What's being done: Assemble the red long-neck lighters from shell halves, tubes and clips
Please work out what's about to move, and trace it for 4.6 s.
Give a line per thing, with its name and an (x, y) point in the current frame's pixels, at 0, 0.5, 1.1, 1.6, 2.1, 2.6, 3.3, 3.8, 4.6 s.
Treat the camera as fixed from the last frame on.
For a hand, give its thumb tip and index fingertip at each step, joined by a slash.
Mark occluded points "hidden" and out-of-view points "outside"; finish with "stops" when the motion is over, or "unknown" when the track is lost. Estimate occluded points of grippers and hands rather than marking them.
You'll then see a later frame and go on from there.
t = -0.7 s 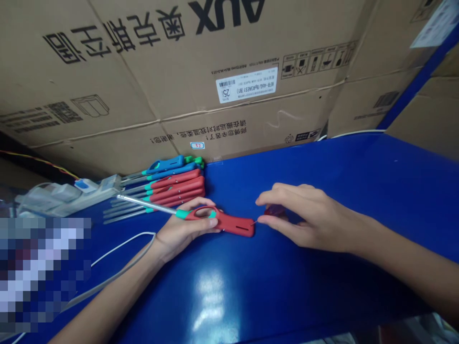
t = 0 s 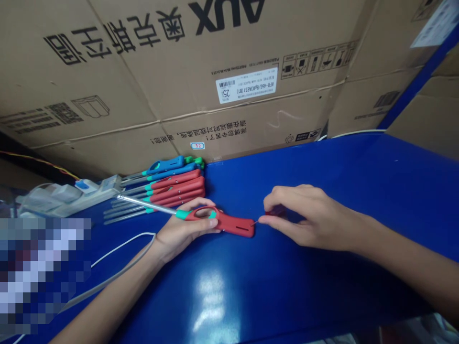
right hand: (267, 219)/(268, 216) (268, 218)/(254, 207) (271, 218)/(257, 215) (263, 221)/(258, 210) (265, 221)/(250, 193) (267, 218)/(255, 199) (271, 219)/(256, 209) (263, 220)/(252, 204) (266, 216)/(261, 209)

